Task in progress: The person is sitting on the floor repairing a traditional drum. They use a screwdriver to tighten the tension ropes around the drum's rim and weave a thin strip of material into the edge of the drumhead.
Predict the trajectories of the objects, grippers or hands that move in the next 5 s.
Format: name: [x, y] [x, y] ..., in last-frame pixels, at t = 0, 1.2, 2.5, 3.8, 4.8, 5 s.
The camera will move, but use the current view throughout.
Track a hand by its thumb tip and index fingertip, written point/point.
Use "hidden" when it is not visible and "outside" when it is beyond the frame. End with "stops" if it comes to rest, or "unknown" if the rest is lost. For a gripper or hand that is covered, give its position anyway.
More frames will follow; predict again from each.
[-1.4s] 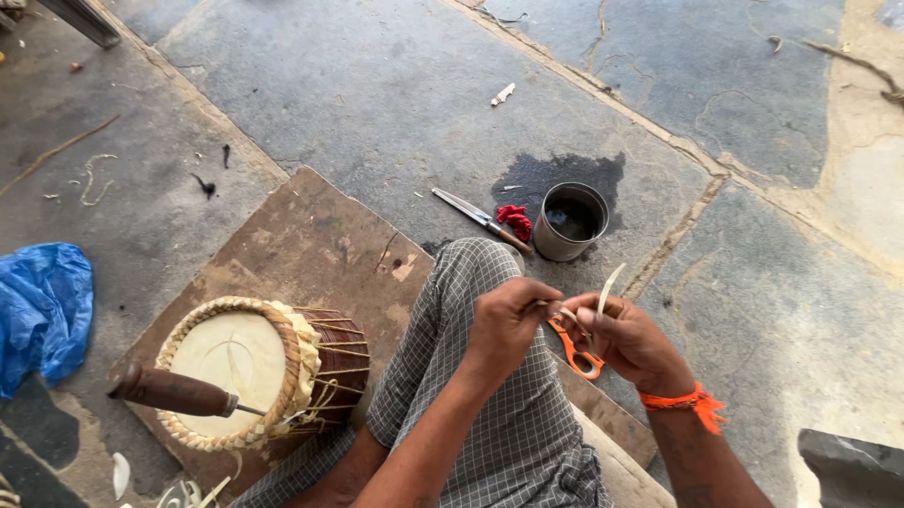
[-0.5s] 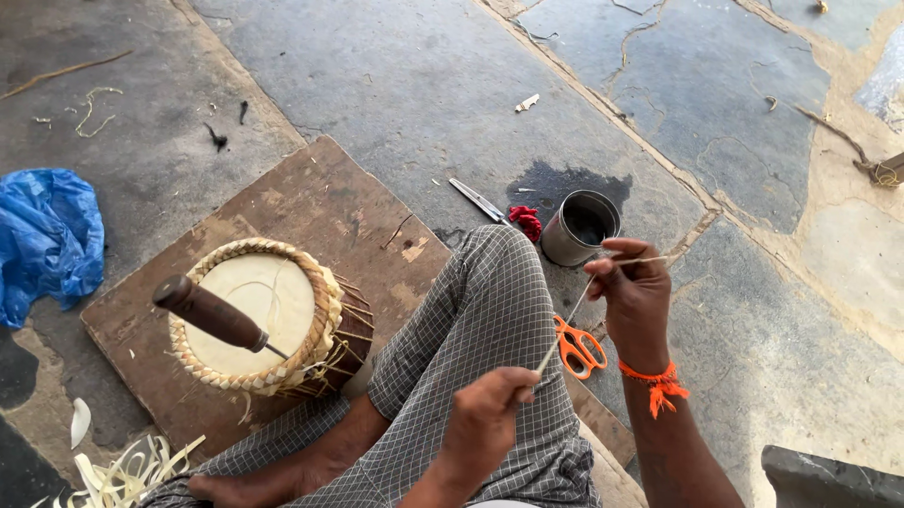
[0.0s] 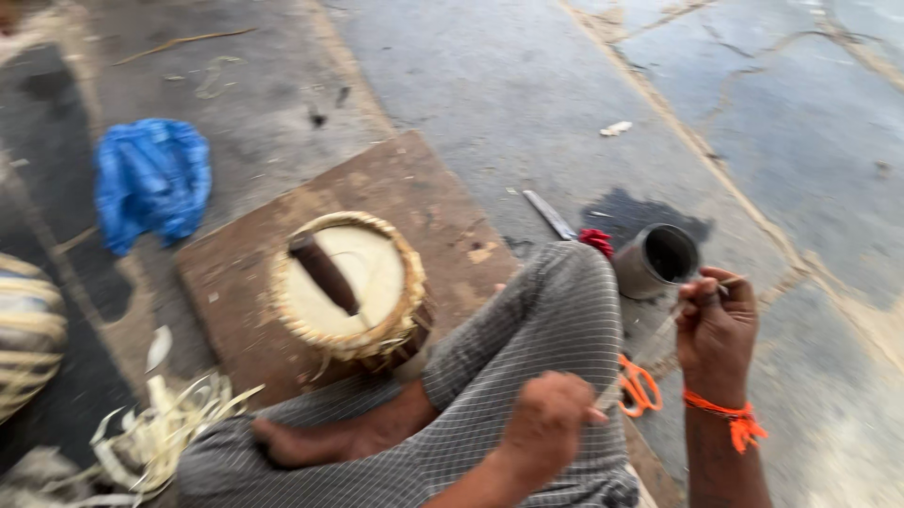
thin pale rawhide strip: [650, 346] [560, 319] [444, 397] [386, 435] [360, 390] [355, 408]
left hand: [595, 409]/[590, 407] [553, 374]/[559, 369] [438, 449]/[438, 433] [391, 431]/[408, 421] [366, 391]/[366, 392] [378, 379]/[377, 386]
right hand: [712, 279]/[707, 274] [563, 279]/[567, 279] [458, 373]/[453, 361] [432, 389]/[422, 365] [370, 257]/[372, 244] [254, 278]/[249, 244]

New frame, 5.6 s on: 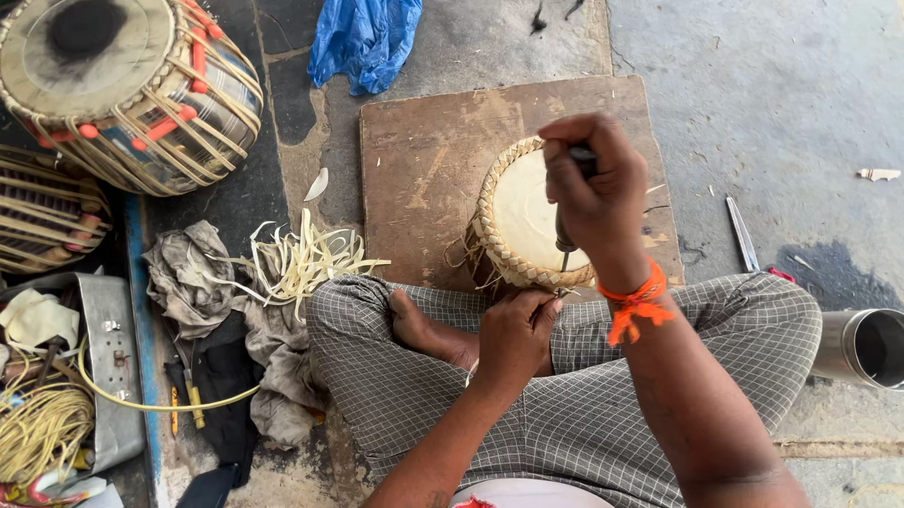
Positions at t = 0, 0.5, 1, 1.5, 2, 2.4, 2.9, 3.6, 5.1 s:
wooden-handled screwdriver: [571, 214] [582, 223] [583, 212] [578, 190] [580, 342] [582, 445] stops
thin pale rawhide strip: [477, 367] hidden hidden hidden hidden [572, 223] [585, 249] [592, 269] [611, 252]
small drum with braided rim: [537, 222] [540, 219] [554, 213] [548, 188] [563, 201] [563, 218] stops
left hand: [559, 303]/[552, 303] [547, 302]/[547, 301] [553, 296]/[552, 278] [554, 284]/[583, 259] [556, 280]/[582, 269] [528, 299]/[522, 281] [564, 305]/[549, 302] [554, 312]/[546, 311] [548, 289]/[555, 294]
right hand: [555, 148]/[549, 136] [598, 149]/[592, 145] [595, 138]/[582, 138] [587, 127]/[574, 117] [694, 193]/[672, 159] [590, 369]/[581, 360] [595, 241]/[593, 239] [574, 265]/[578, 261] [588, 231]/[584, 235]

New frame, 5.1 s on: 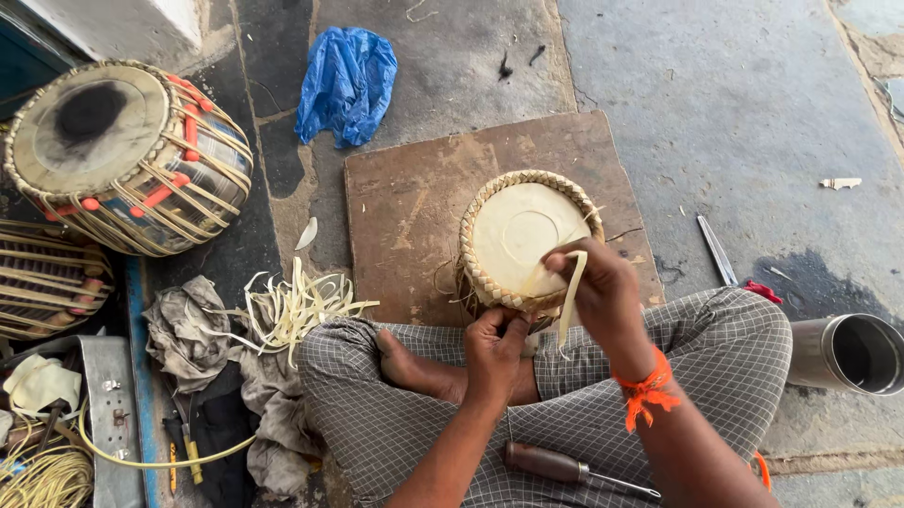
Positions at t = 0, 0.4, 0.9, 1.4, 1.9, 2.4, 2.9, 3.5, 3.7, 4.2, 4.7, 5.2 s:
wooden-handled screwdriver: [569, 470] [569, 470] [557, 474] [574, 422] [668, 237] [614, 215] [652, 268] [663, 293] [670, 302] [640, 327] [622, 344] [607, 353]
thin pale rawhide strip: [576, 275] [560, 240] [551, 218] stops
small drum with braided rim: [528, 247] [528, 247] [531, 252] [532, 249] [530, 244] [532, 238] [534, 237] [534, 231] [534, 229] [531, 233] [531, 226] [528, 237]
left hand: [525, 315]/[532, 320] [525, 317]/[532, 323] [531, 330]/[523, 292] [568, 332]/[540, 293] [558, 315]/[544, 285] [560, 310]/[548, 283] [561, 311]/[552, 287] [550, 305]/[554, 289] [550, 301]/[552, 287] [560, 310]/[551, 287] [561, 304]/[553, 290] [554, 307]/[547, 290]
right hand: [550, 257]/[548, 262] [593, 167]/[597, 183] [570, 459]/[553, 452] [592, 460]/[561, 424] [718, 233]/[765, 204] [641, 206]/[692, 182] [683, 292]/[653, 273] [713, 336]/[661, 309] [702, 336]/[661, 304] [650, 378]/[623, 324] [616, 391]/[615, 330] [596, 382]/[600, 329]

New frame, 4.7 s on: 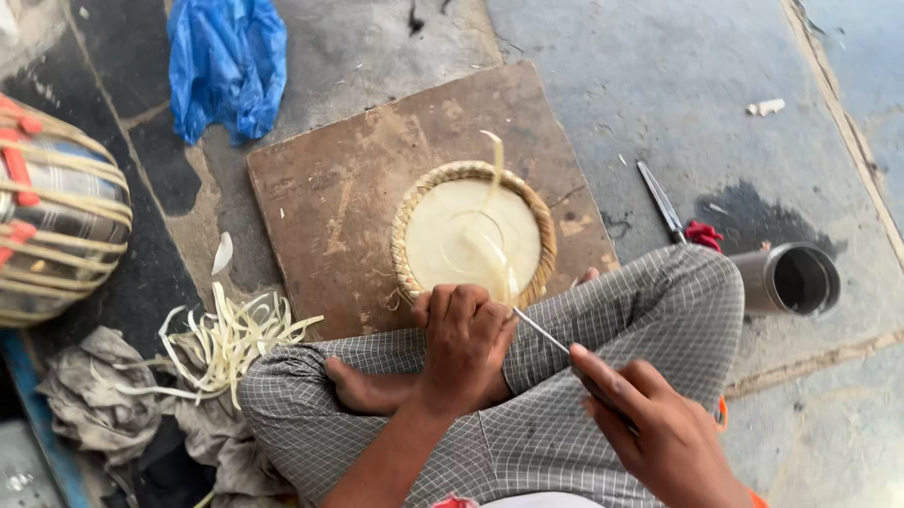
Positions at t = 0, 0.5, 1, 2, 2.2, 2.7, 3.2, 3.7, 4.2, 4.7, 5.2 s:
wooden-handled screwdriver: [585, 371] [571, 382] [586, 402] [580, 410] [561, 397] [548, 385] [549, 386] [546, 386] [622, 359] [568, 474] [568, 474]
thin pale rawhide strip: [483, 233] [483, 233] [483, 233] [486, 268] [489, 272] [487, 271] [487, 271] [485, 269] [496, 273] stops
small drum with braided rim: [472, 243] [473, 255] [480, 267] [472, 269] [471, 270] [464, 265] [463, 262] [463, 262] [470, 262] [477, 260] [472, 253]
left hand: [517, 326]/[505, 318] [510, 326]/[500, 315] [512, 287]/[493, 263] [503, 321]/[491, 326] [484, 310]/[466, 318] [470, 307]/[458, 317] [471, 306]/[462, 316] [493, 306]/[480, 314] [502, 324]/[487, 318] [494, 336]/[491, 319] [490, 334]/[488, 317]
right hand: [585, 412]/[576, 348] [563, 405]/[560, 345] [593, 385]/[557, 355] [554, 377]/[546, 312] [537, 415]/[529, 340] [538, 405]/[520, 347] [544, 400]/[525, 347] [544, 402]/[520, 350] [583, 412]/[554, 383] [545, 394]/[540, 364] [517, 337]/[512, 347]

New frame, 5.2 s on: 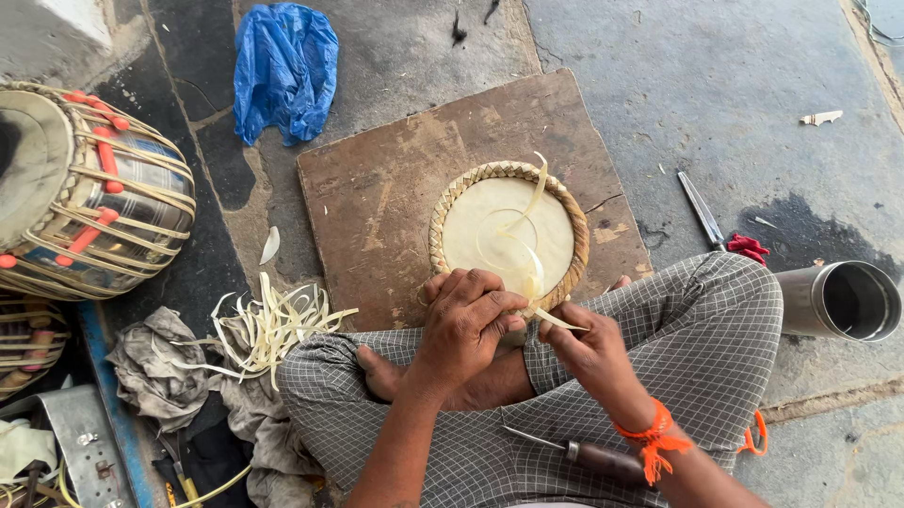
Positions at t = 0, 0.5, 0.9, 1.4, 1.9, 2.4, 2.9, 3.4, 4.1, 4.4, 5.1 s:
wooden-handled screwdriver: [589, 456] [589, 456] [589, 456] [589, 456] [589, 456] [589, 456] [629, 476] [644, 211] [540, 184] [477, 190] [538, 182]
thin pale rawhide strip: [534, 268] [532, 274] [532, 281] [536, 278] [533, 292] [533, 278] [533, 270] stops
small drum with braided rim: [508, 240] [505, 242] [505, 245] [510, 249] [513, 263] [512, 247] [516, 244] [519, 243] [511, 244] stops
left hand: [522, 321]/[521, 303] [526, 325]/[519, 307] [520, 303]/[517, 289] [531, 340]/[525, 312] [527, 340]/[523, 320] [530, 333]/[521, 308] [532, 336]/[524, 291] [543, 338]/[521, 307] [538, 324]/[528, 306] stops
right hand: [548, 328]/[543, 337] [551, 332]/[554, 338] [628, 324]/[621, 359] [539, 361]/[538, 375] [582, 353]/[579, 358] [589, 342]/[578, 368] [671, 502]/[647, 455] [748, 185]/[717, 160] [648, 151]/[601, 136] [515, 190]/[522, 165] [647, 96]/[584, 117]

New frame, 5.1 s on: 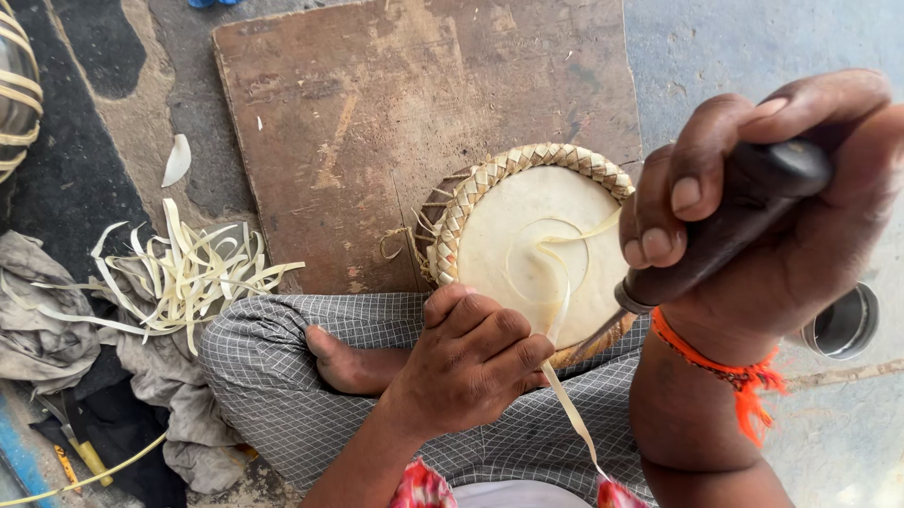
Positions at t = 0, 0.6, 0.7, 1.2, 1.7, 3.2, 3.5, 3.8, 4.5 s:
wooden-handled screwdriver: [685, 258] [666, 239] [663, 239] [666, 240] [649, 265] [657, 279] [688, 261] [693, 300] [693, 366]
right hand: outside/[782, 134] [880, 133]/[743, 145] [878, 129]/[733, 148] [889, 145]/[733, 166] [790, 236]/[759, 249] [726, 227]/[673, 284] [786, 212]/[684, 272] [830, 222]/[729, 276] [738, 386]/[668, 357]

